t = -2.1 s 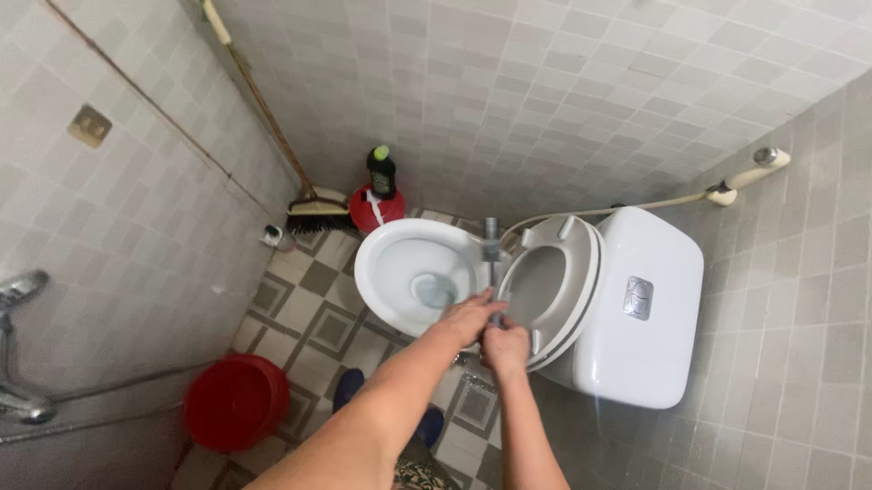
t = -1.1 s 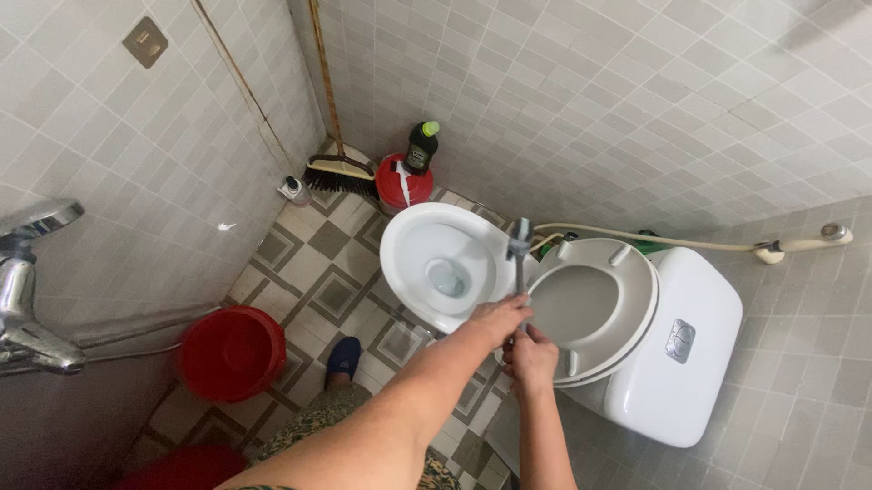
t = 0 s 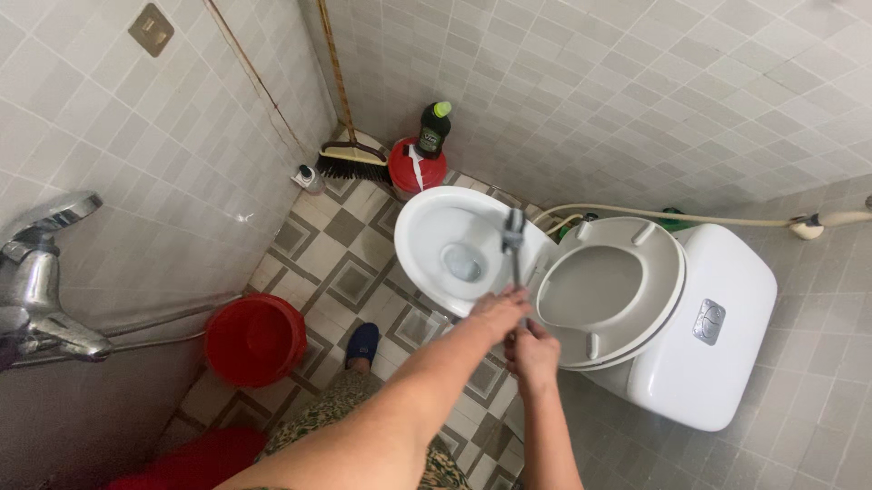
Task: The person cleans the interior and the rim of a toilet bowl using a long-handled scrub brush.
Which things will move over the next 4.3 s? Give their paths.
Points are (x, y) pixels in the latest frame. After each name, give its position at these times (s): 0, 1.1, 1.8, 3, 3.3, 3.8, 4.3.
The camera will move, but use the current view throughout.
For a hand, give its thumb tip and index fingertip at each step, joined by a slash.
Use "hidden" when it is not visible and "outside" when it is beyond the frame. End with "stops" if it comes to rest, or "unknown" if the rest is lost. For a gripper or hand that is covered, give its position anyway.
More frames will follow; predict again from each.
grey long-handled toilet brush: (516, 268) (520, 263) (522, 268) (598, 290) (591, 293) (630, 309) (739, 339)
left hand: (514, 321)/(527, 309) (504, 309)/(525, 294) (506, 329)/(531, 310) (597, 345)/(615, 331) (579, 331)/(603, 322) (606, 339)/(632, 335) (719, 340)/(747, 327)
right hand: (518, 325)/(518, 316) (512, 312)/(517, 305) (522, 327)/(532, 314) (612, 355)/(619, 344) (604, 363)/(609, 351) (658, 394)/(665, 366) (837, 351)/(826, 368)

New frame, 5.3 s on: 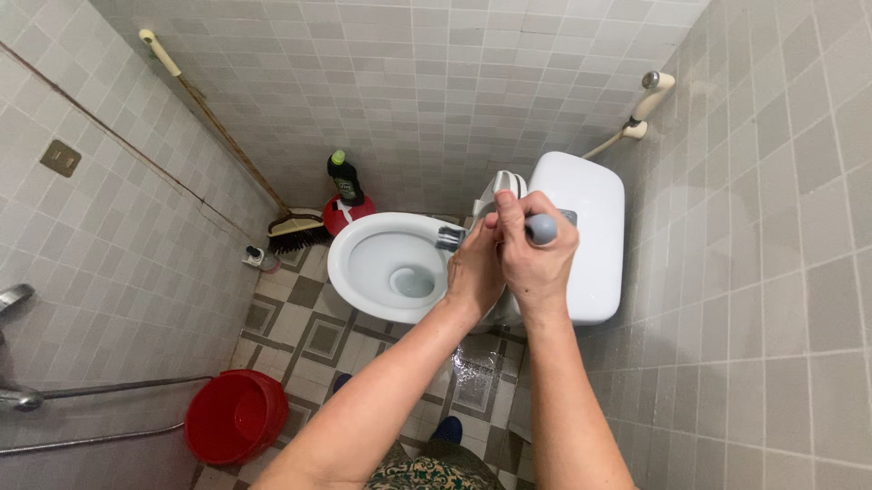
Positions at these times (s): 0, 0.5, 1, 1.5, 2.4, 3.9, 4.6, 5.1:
grey long-handled toilet brush: (490, 234) (461, 270) (450, 254) (472, 254) (518, 225) (536, 233) (552, 221) (574, 226)
left hand: (508, 237)/(505, 232) (494, 278)/(478, 261) (472, 255)/(469, 240) (490, 259)/(489, 245) (543, 238)/(528, 230) (541, 253)/(558, 223) (559, 245)/(571, 211) (564, 233)/(579, 223)
right hand: (503, 196)/(502, 225) (464, 234)/(467, 257) (436, 202)/(445, 232) (463, 217)/(471, 236) (521, 172)/(521, 204) (559, 183)/(556, 212) (577, 157)/(577, 200) (626, 203)/(611, 223)

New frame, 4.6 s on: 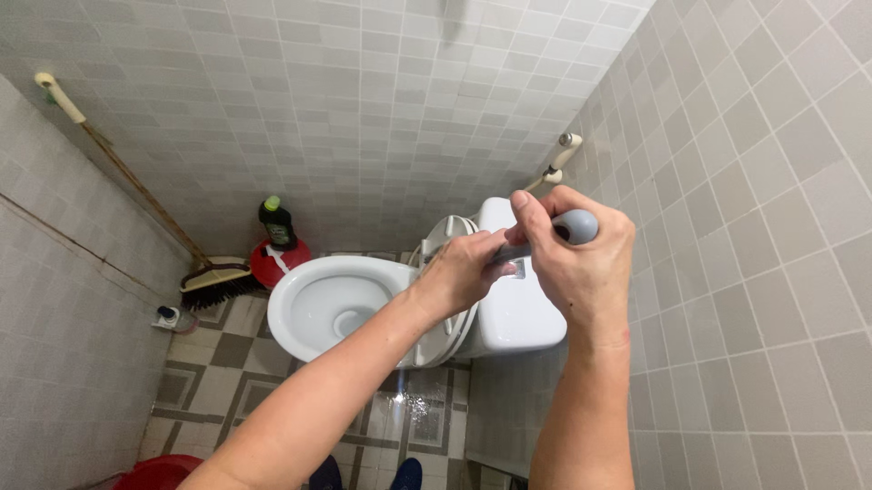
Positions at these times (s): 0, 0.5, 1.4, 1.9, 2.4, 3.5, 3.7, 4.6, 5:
grey long-handled toilet brush: (504, 250) (521, 252) (539, 255) (519, 244) (530, 255) (572, 284) (549, 297) (533, 336) (555, 341)
left hand: (510, 271)/(516, 240) (511, 260)/(523, 249) (517, 257)/(526, 247) (504, 250)/(512, 236) (512, 261)/(525, 245) (553, 280)/(550, 268) (535, 287)/(534, 275) (525, 309)/(515, 301) (545, 313)/(532, 305)
right hand: (520, 192)/(525, 229) (564, 226)/(554, 244) (591, 231)/(578, 250) (561, 232)/(551, 247) (582, 229)/(571, 248) (641, 235)/(635, 263) (607, 271)/(603, 292) (570, 330)/(571, 349) (605, 326)/(603, 346)

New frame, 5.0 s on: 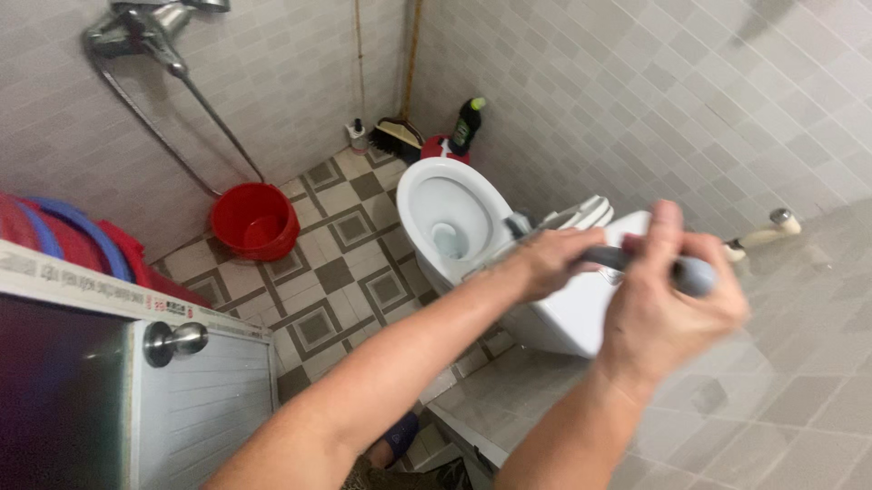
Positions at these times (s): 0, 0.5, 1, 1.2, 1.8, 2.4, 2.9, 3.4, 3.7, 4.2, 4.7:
grey long-handled toilet brush: (599, 255) (550, 241) (490, 250) (480, 257) (472, 253) (466, 247) (504, 246) (522, 225) (479, 239) (539, 200) (503, 243)
left hand: (601, 266)/(599, 253) (558, 257)/(557, 239) (501, 269)/(497, 261) (493, 273)/(493, 264) (491, 271)/(483, 262) (484, 264)/(478, 253) (517, 268)/(512, 259) (534, 250)/(527, 245) (497, 257)/(491, 249) (555, 220)/(538, 222) (521, 259)/(518, 253)
right hand: (671, 202)/(647, 234) (588, 192)/(577, 227) (510, 207)/(508, 226) (492, 226)/(493, 243) (473, 224)/(480, 236) (454, 214)/(466, 227) (508, 207)/(517, 223) (525, 170)/(537, 190) (487, 203)/(497, 216) (553, 149)/(562, 168) (510, 217)/(517, 225)

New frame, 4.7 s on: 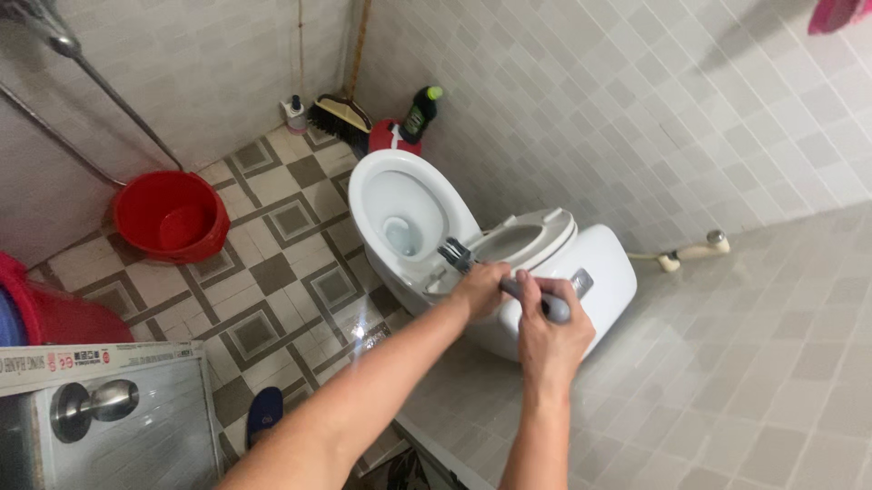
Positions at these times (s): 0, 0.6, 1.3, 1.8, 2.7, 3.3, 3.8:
grey long-handled toilet brush: (507, 284) (540, 262) (468, 279) (461, 278) (472, 266) (471, 275) (469, 279)
left hand: (514, 291)/(511, 284) (552, 278)/(555, 243) (487, 301)/(494, 275) (480, 290)/(489, 277) (491, 280)/(492, 267) (491, 286)/(498, 279) (492, 297)/(495, 277)
right hand: (533, 275)/(539, 282) (546, 274)/(551, 279) (482, 281)/(488, 284) (480, 280)/(489, 283) (494, 265)/(503, 264) (495, 275)/(503, 278) (495, 277)/(503, 279)

